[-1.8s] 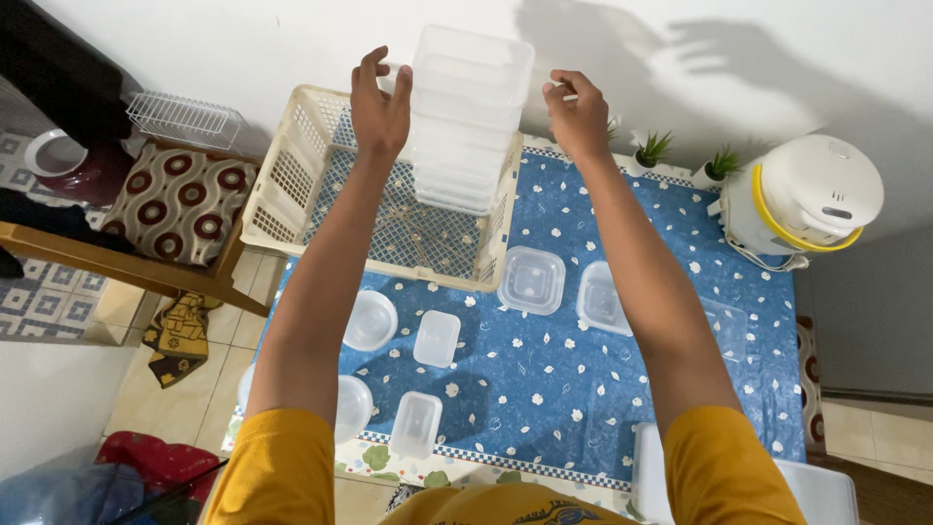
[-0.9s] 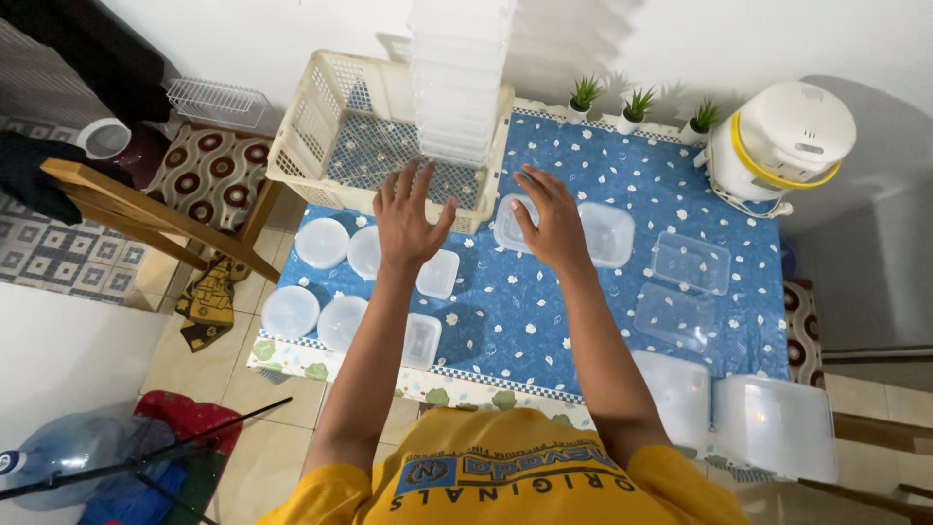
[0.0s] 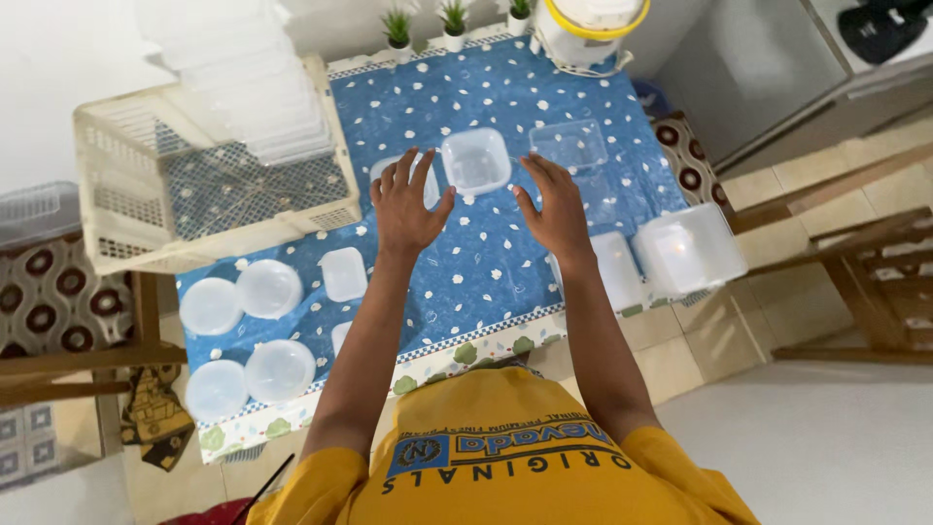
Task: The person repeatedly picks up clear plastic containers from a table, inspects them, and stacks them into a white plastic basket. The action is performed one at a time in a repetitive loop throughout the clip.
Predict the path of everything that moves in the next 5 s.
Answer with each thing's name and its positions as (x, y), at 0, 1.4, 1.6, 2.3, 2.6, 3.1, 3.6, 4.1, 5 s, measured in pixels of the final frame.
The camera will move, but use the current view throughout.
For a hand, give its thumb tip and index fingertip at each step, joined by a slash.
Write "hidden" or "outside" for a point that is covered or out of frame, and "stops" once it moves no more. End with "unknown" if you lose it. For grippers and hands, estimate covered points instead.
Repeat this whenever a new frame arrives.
clear rectangular plastic container: (569, 146) (574, 144) (581, 146) (607, 155) (610, 168) (501, 171) (427, 241) (438, 263) (444, 268)
left hand: (451, 188)/(429, 150) (569, 170)/(555, 156) (568, 164)/(555, 150) (580, 148)/(573, 136) (580, 153)/(572, 150) (456, 181)/(446, 157) (383, 261)/(374, 237) (397, 292)/(394, 265) (531, 226)/(531, 193)
right hand: (515, 187)/(523, 158) (613, 132)/(617, 128) (625, 130)/(631, 125) (666, 159)/(680, 139) (670, 177)/(680, 160) (554, 172)/(558, 150) (462, 234)/(460, 214) (468, 260)/(463, 237) (581, 231)/(591, 209)

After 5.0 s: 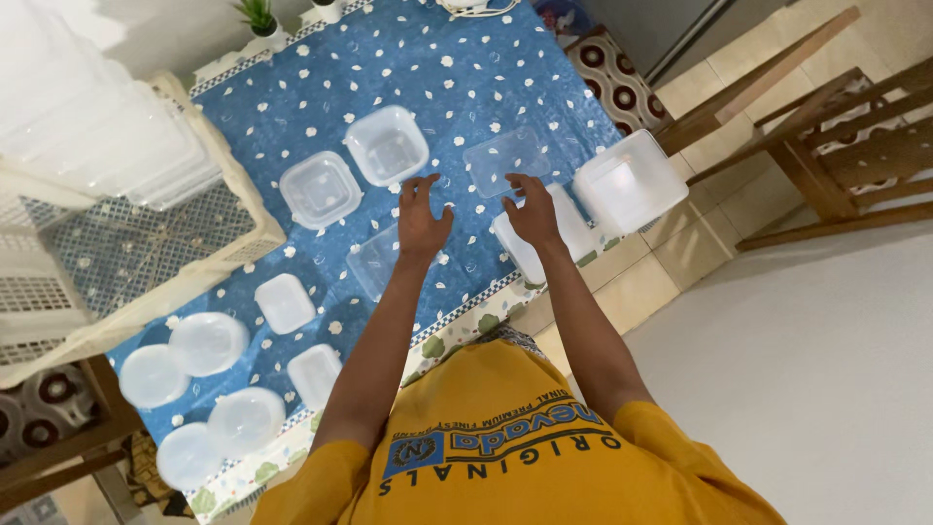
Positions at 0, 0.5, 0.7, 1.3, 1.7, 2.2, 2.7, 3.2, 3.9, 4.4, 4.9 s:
clear rectangular plastic container: (379, 260) (379, 260) (379, 260) (379, 260) (379, 260) (379, 260) (379, 260) (379, 260) (379, 260) (379, 263) (331, 190)
clear rectangular plastic lid: (506, 160) (503, 176) (500, 178) (503, 156) (510, 145) (444, 149) (325, 205) (330, 221) (378, 253) (381, 253) (338, 175)
left hand: (447, 211)/(436, 176) (499, 196)/(481, 176) (497, 204)/(474, 186) (479, 171)/(471, 147) (468, 165)/(466, 139) (389, 194)/(380, 168) (253, 289)/(216, 262) (238, 294)/(244, 273) (326, 290)/(308, 276) (343, 293)/(321, 275) (268, 264)/(246, 244)
right hand: (502, 200)/(506, 175) (530, 173)/(538, 150) (531, 166)/(540, 138) (554, 135)/(562, 112) (574, 146)/(576, 124) (500, 161)/(500, 134) (356, 218)/(341, 193) (338, 227)/(341, 224) (380, 254)/(373, 235) (383, 260)/(378, 237) (365, 200)/(357, 164)

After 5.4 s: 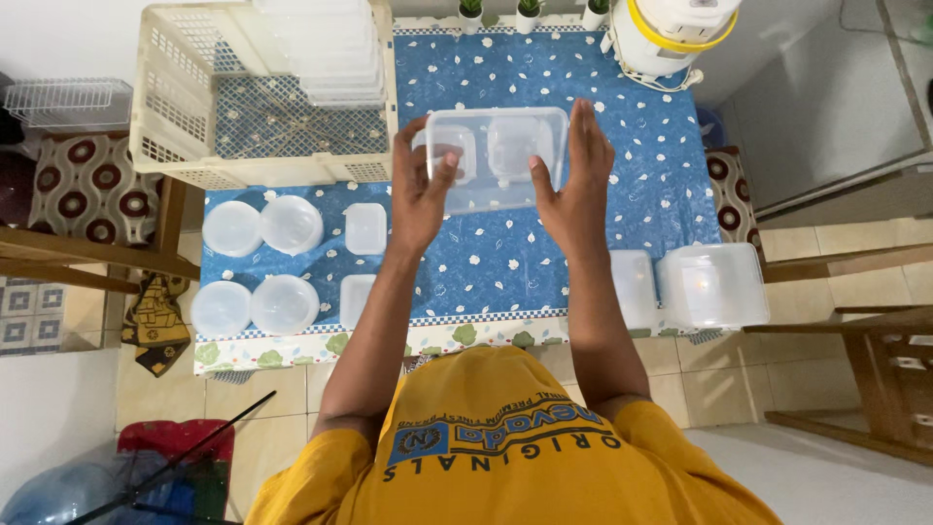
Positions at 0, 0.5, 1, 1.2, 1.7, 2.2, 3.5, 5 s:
clear rectangular plastic container: (496, 160) (478, 163) (480, 130) (479, 130) (473, 141) (452, 152) outside outside
clear rectangular plastic lid: (496, 155) (477, 160) (481, 125) (481, 125) (474, 137) (448, 149) outside outside
left hand: (454, 154)/(427, 120) (435, 156)/(411, 121) (431, 140)/(411, 118) (428, 142)/(409, 121) (416, 136)/(401, 118) (375, 156)/(379, 136) outside outside
right hand: (537, 152)/(573, 101) (506, 167)/(523, 100) (465, 188)/(479, 134) (447, 203)/(443, 159) (523, 166)/(536, 108) (512, 149)/(516, 105) outside outside

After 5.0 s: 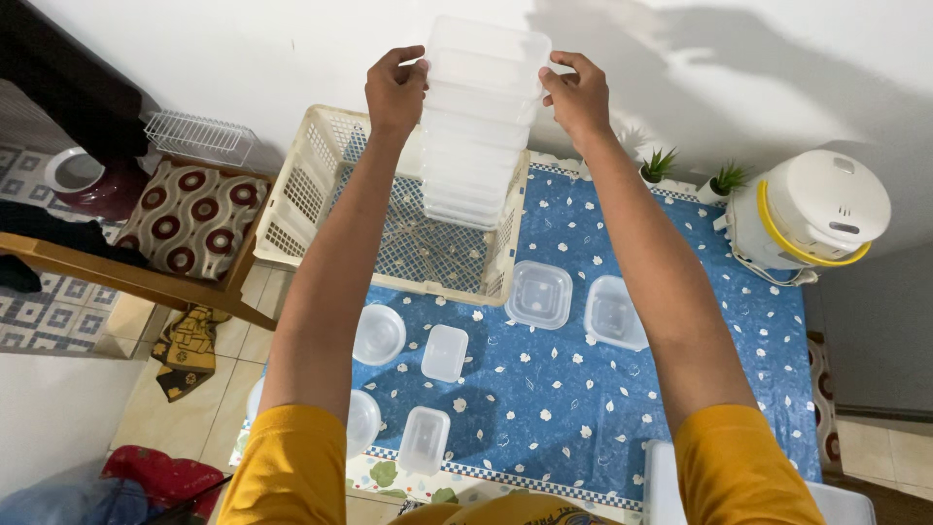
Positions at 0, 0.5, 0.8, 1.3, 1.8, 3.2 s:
left hand: (424, 61)/(422, 52) (414, 50)/(414, 45) (397, 74)/(392, 56) (414, 243)/(408, 206) (445, 375)/(435, 342) outside
right hand: (544, 72)/(552, 58) (553, 66)/(560, 52) (559, 93)/(572, 64) (552, 267)/(563, 231) (548, 394)/(552, 358) outside

